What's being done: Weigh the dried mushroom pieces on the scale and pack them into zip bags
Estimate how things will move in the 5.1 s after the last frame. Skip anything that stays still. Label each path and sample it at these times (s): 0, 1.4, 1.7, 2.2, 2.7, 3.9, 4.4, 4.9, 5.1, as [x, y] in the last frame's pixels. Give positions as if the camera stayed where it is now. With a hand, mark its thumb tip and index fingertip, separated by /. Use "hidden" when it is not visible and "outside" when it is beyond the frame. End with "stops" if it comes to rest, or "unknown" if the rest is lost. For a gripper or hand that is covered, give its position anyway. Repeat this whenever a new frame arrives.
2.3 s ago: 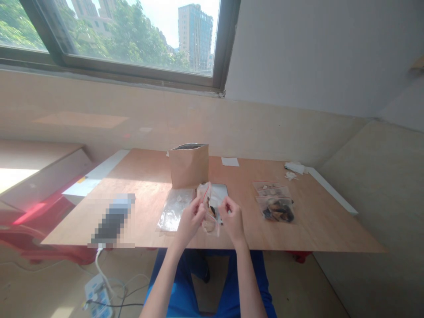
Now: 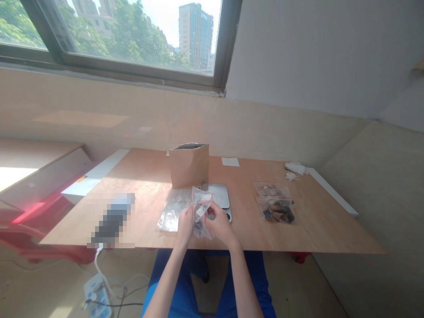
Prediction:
clear zip bag with red seal: [202, 213] [191, 209] [189, 202] stops
handful of tan dried mushroom slices: hidden [208, 202] [210, 194] [212, 156] [203, 130] [200, 143] [198, 143] [197, 151] [198, 150]
left hand: [196, 203]/[202, 209] [186, 204]/[193, 205] [181, 200]/[188, 199] [178, 201]/[183, 201] stops
right hand: [202, 215]/[197, 205] [212, 199]/[217, 196] [212, 192]/[217, 190] [215, 154]/[221, 154] [202, 128]/[207, 124] [199, 144]/[201, 142] [197, 145]/[197, 141] [195, 153]/[192, 151] [195, 151]/[194, 151]

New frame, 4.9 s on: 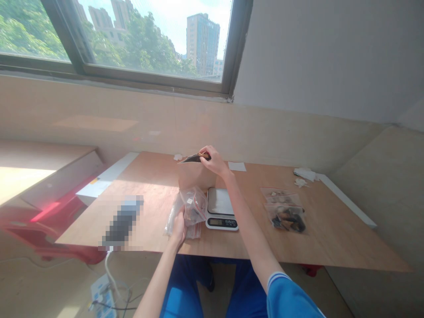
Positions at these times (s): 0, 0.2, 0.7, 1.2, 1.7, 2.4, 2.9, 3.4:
right hand: [204, 157]/[201, 156] [204, 156]/[202, 156] [202, 157]/[201, 160] [203, 197]/[198, 200] [197, 221]/[197, 217] [198, 209]/[197, 206] [192, 220]/[190, 214] [193, 221]/[193, 220]

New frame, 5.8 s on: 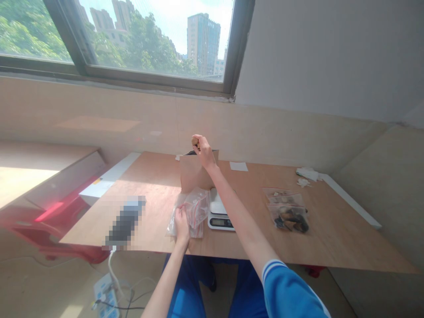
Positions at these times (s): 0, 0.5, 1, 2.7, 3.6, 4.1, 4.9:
clear zip bag with red seal: [195, 209] hidden hidden [198, 212] [213, 220] [193, 216] [193, 216]
clear zip bag with red seal: [290, 220] [290, 220] [290, 220] [290, 220] [290, 220] [290, 220] [291, 209]
right hand: [194, 144]/[191, 138] [194, 149]/[194, 146] [197, 154]/[197, 149] [212, 201]/[212, 201] [224, 201]/[223, 203] [264, 215]/[266, 210] [283, 211]/[282, 210]

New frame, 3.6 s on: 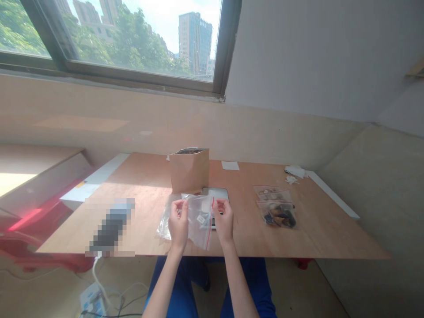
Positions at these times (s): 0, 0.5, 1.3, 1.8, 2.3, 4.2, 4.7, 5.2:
clear zip bag with red seal: [199, 220] [178, 217] stops
clear zip bag with red seal: [279, 215] [279, 215] [278, 206] [221, 222] [212, 219] [207, 208] [203, 213] [205, 212]
left hand: [186, 202]/[186, 204] [174, 197]/[161, 194] [197, 207]/[195, 196] [214, 211]/[210, 217] [204, 203]/[204, 210] unknown
right hand: [214, 201]/[214, 203] [254, 212]/[256, 208] [271, 208]/[271, 207] [239, 204]/[238, 204] [205, 215]/[205, 214] [227, 200]/[224, 206] [218, 209]/[210, 205] [203, 216]/[204, 201]

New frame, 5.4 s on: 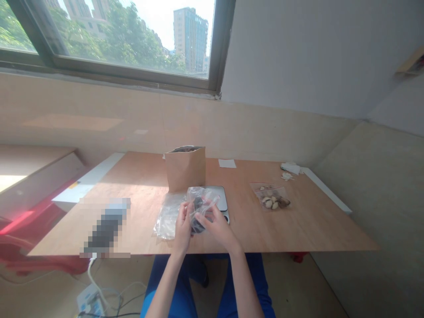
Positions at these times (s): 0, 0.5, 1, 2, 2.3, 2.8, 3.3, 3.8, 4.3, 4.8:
clear zip bag with red seal: [201, 210] [204, 209] [203, 210] hidden hidden [184, 204] stops
handful of dark dried mushroom pieces: hidden hidden [208, 204] [218, 196] [208, 166] [182, 133] [183, 143] [182, 148] hidden hidden
right hand: [197, 214]/[200, 197] [197, 212]/[201, 196] [200, 207]/[204, 196] [213, 195]/[217, 190] [201, 168]/[206, 161] [182, 137]/[178, 129] [180, 147]/[179, 140] [183, 151]/[179, 146] [186, 151]/[184, 150] [194, 164]/[188, 167]

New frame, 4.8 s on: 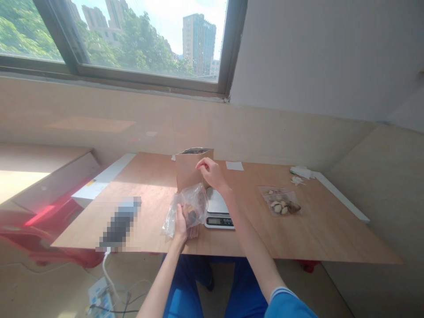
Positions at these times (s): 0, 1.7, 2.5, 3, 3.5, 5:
handful of brown dried mushroom pieces: hidden hidden [199, 205] [205, 199] [208, 193] [204, 144]
left hand: [180, 203]/[190, 203] [189, 208]/[190, 205] [190, 209]/[186, 203] [187, 205]/[186, 204] [185, 205]/[184, 204] [183, 207]/[184, 203]
right hand: [203, 166]/[198, 169] [194, 206]/[192, 200] [188, 211]/[186, 204] [196, 204]/[198, 197] [201, 194]/[203, 189] [200, 147]/[199, 143]

